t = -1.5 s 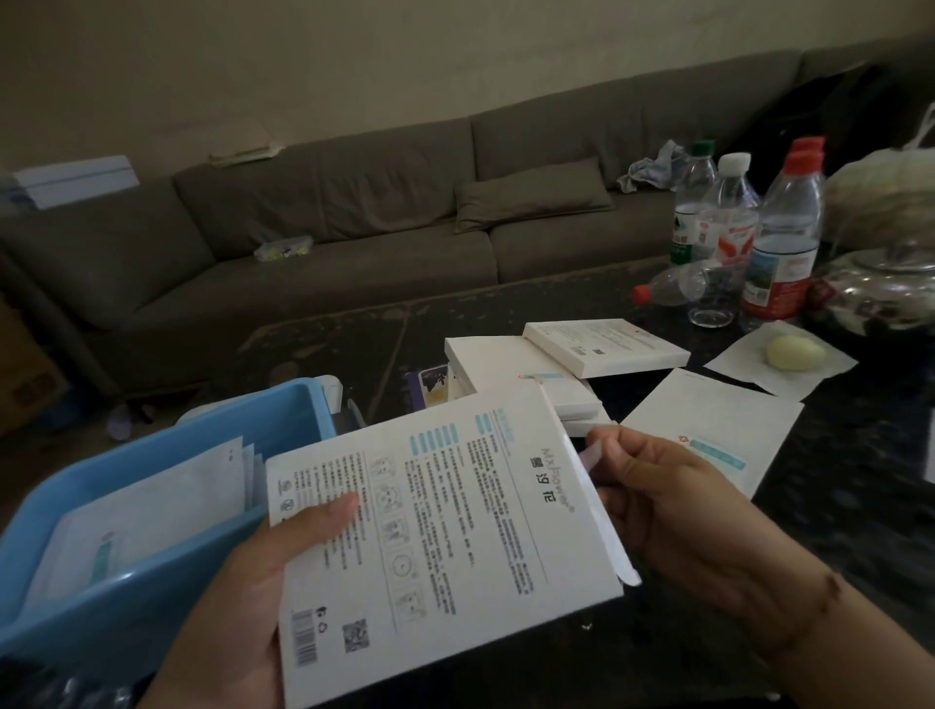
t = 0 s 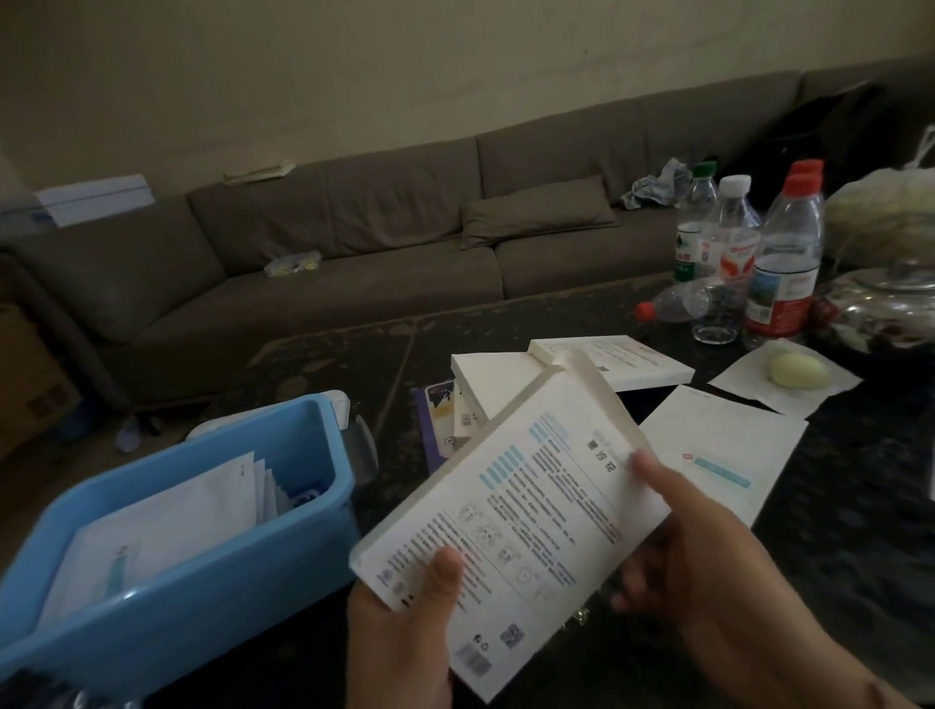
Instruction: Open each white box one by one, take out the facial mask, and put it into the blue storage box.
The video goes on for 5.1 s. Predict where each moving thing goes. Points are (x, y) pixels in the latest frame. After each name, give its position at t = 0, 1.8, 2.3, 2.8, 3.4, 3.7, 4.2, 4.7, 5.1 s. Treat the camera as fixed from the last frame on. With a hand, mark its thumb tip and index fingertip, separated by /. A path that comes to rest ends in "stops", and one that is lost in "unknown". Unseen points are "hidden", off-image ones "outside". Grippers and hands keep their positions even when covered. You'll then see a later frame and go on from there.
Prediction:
white facial mask box: (511, 523) (475, 600) (363, 629) (216, 667) stops
white facial mask sachet: hidden (526, 621) hidden hidden (116, 517) (114, 467) (143, 527) (154, 529) (145, 537)
left hand: (473, 550)/(433, 510) (502, 680)/outside unknown
right hand: (645, 442)/(603, 476) (549, 578)/(563, 627) unknown

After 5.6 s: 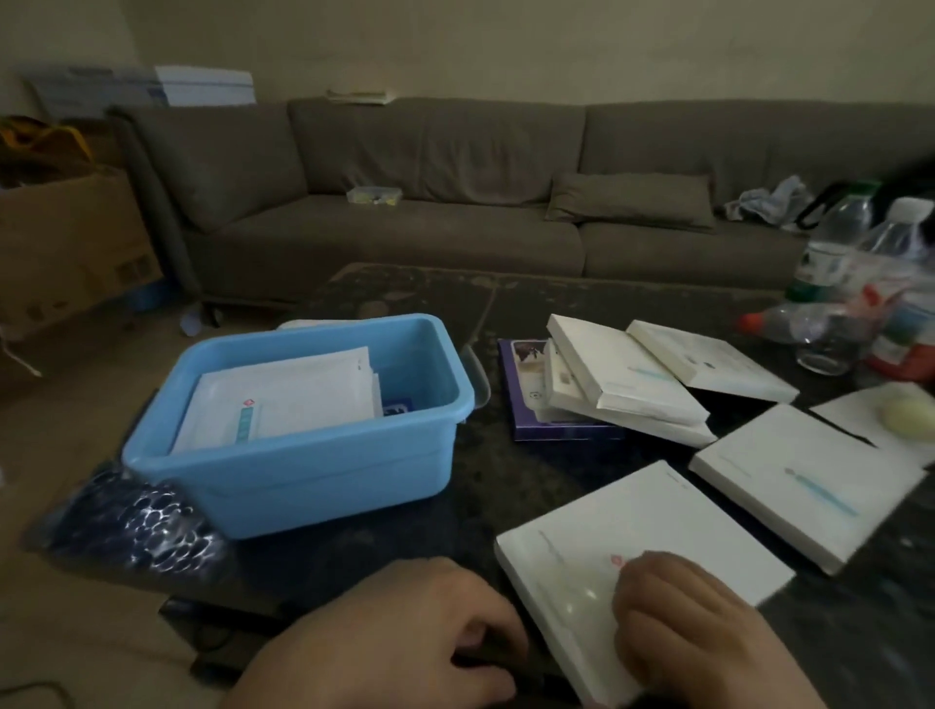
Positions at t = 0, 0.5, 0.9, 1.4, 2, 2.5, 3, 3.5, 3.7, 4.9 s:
white facial mask box: (640, 567) (652, 565) (669, 534) (668, 527) (661, 542) (647, 555) (464, 574) stops
white facial mask sachet: hidden hidden hidden hidden (571, 610) (474, 596) (413, 453) (283, 458) (250, 420) (260, 393)
left hand: (537, 682)/(568, 638) (516, 654)/(574, 586) (561, 594)/(608, 550) (608, 610)/(649, 562) (555, 612)/(555, 618) (420, 524)/(424, 528) (298, 442)/(337, 452) (205, 442)/(279, 452) (200, 386)/(244, 379) (180, 361)/(179, 328)
right hand: (595, 629)/(629, 658) (577, 680)/(645, 688) (617, 573)/(636, 607) (655, 559)/(646, 588) (626, 599)/(645, 633) (578, 670)/(598, 651) (478, 494)/(477, 469) (385, 364)/(360, 368) (342, 351)/(305, 375) (313, 352)/(307, 335)

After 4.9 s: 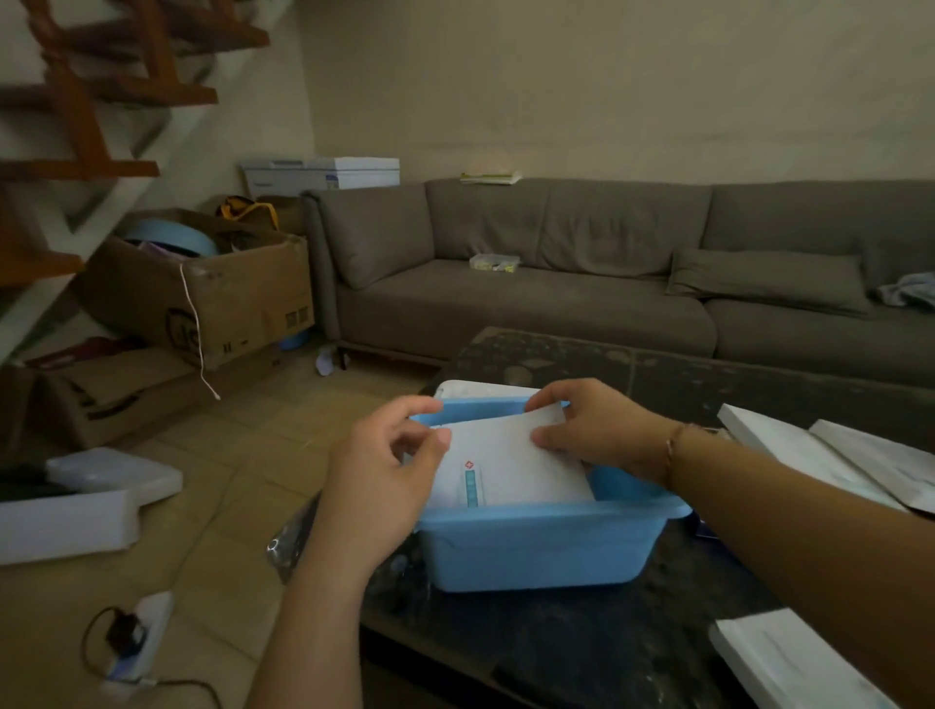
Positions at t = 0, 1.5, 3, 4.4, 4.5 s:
white facial mask box: (804, 670) outside outside (834, 660) (834, 660)
white facial mask sachet: (508, 463) (535, 481) stops
white facial mask sachet: hidden hidden outside (721, 418) (707, 420)
left hand: (446, 427)/(445, 398) outside outside (617, 483)/(594, 501) (619, 487)/(586, 506)
right hand: (529, 427)/(518, 408) outside outside (759, 388)/(761, 362) (748, 388)/(751, 363)

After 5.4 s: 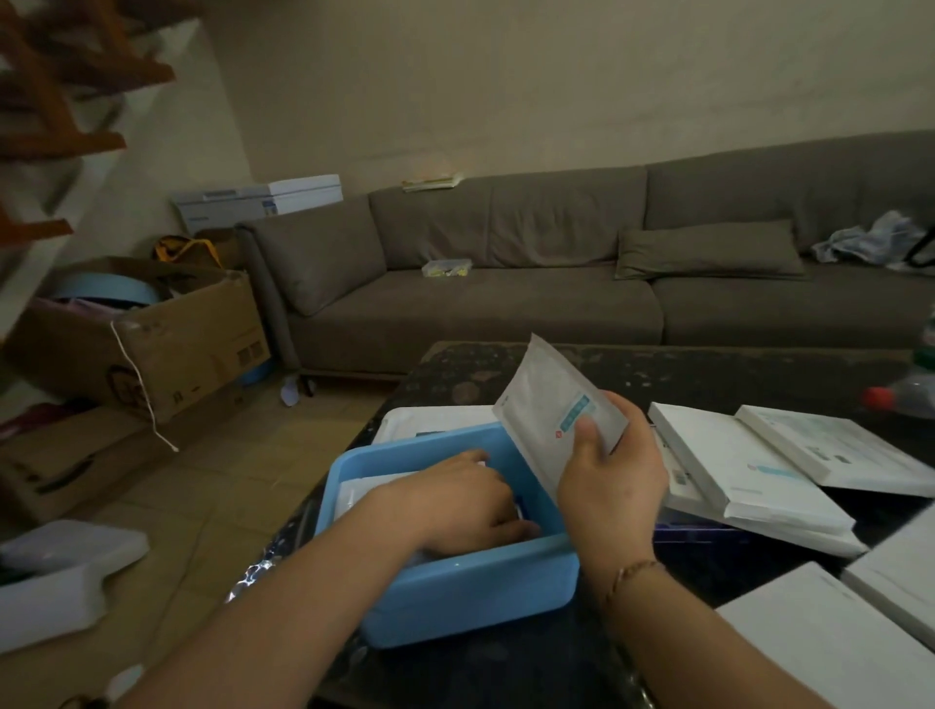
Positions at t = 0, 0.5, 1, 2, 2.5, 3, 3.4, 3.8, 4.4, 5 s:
white facial mask box: (833, 636) (833, 636) (833, 636) (833, 636) (833, 636) (833, 636) (839, 686) (846, 664) (854, 683) (701, 690)
white facial mask sachet: (558, 417) (502, 395) (430, 403) (425, 513) (427, 517) (413, 518) stops
white facial mask sachet: hidden hidden hidden hidden hidden hidden hidden hidden outside (654, 661)
left hand: (539, 523)/(492, 544) (486, 355)/(488, 325) (362, 369)/(370, 371) (399, 482)/(410, 462) (393, 485)/(407, 472) outside outside outside/(834, 704) outside (540, 559)/(542, 524)
right hand: (584, 410)/(603, 386) (494, 334)/(488, 319) (478, 452)/(478, 432) (481, 524)/(474, 439) (488, 545)/(472, 488) outside outside (804, 704)/outside outside outside

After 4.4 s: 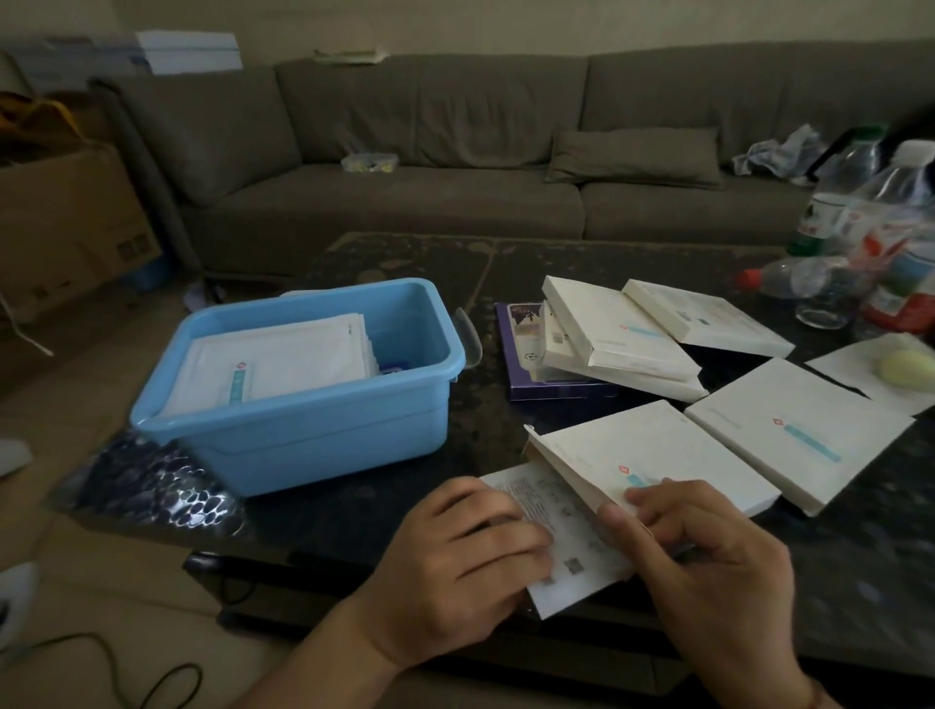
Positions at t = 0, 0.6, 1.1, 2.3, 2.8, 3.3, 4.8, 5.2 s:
white facial mask box: (654, 468) (519, 479) (519, 479) (519, 479) (519, 479) (519, 479) (677, 449) (678, 427)
white facial mask sachet: (562, 538) (466, 450) (400, 340) (271, 345) (277, 353) (276, 361) (266, 368) (266, 368)
left hand: (544, 551)/(547, 547) (362, 361)/(381, 342) (312, 375)/(345, 382) (97, 311)/(84, 282) (208, 362)/(226, 315) (236, 346)/(238, 316) (577, 560)/(596, 532) (664, 523)/(693, 462)
right hand: (617, 513)/(630, 550) (520, 507)/(523, 527) (478, 328)/(463, 317) (337, 318)/(329, 314) (334, 331)/(333, 275) (329, 379)/(295, 317) (651, 485)/(652, 504) (769, 445)/(744, 461)

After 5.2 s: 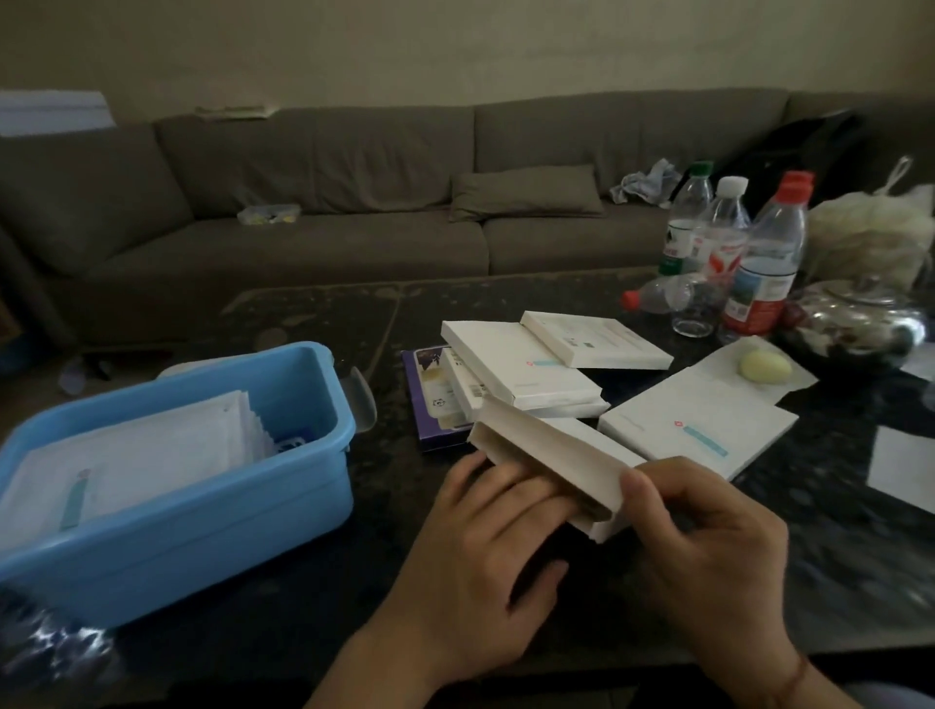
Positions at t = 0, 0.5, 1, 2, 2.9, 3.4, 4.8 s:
white facial mask box: (562, 465) (561, 476) (565, 501) (470, 534) stops
white facial mask sachet: hidden (531, 521) (496, 559) (308, 482) (95, 384) (131, 450) (170, 452)
left hand: (566, 562)/(583, 495) (534, 538)/(541, 536) (422, 473)/(436, 473) (228, 435)/(260, 424) outside (9, 488)/(7, 417) (116, 468)/(120, 408)
right hand: (635, 475)/(619, 491) (622, 493)/(616, 504) (560, 566)/(573, 577) (369, 390)/(360, 413) (180, 357)/(187, 315) (174, 415)/(182, 369) (222, 406)/(216, 343)

